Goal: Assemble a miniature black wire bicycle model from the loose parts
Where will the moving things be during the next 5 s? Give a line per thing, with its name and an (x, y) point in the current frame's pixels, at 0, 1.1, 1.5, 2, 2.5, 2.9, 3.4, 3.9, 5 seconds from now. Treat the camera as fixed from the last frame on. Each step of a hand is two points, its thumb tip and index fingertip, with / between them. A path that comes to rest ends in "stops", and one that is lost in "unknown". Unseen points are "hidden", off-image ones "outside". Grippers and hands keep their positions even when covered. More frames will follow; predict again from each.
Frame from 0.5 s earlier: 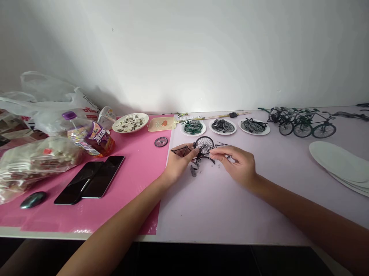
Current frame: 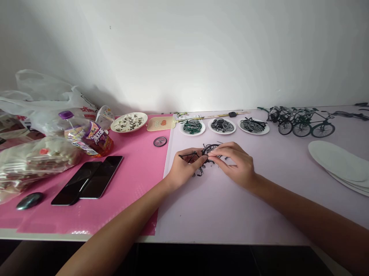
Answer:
partly assembled black miniature bicycle: (199, 156) (201, 157) (201, 157) (201, 158) (200, 156) (202, 155) (204, 157) (206, 163) (178, 141)
left hand: (211, 157)/(205, 159) (210, 158)/(206, 158) (211, 158)/(207, 158) (211, 154)/(209, 156) (206, 151)/(205, 157) (204, 149)/(203, 157) (187, 143)/(206, 155) (210, 167)/(209, 170) (180, 139)/(182, 135)
right hand: (211, 156)/(210, 154) (211, 155)/(209, 153) (211, 154)/(209, 155) (211, 155)/(209, 156) (210, 157)/(207, 156) (209, 155)/(212, 147) (212, 151)/(213, 154) (209, 157)/(215, 159) (210, 166)/(213, 169)

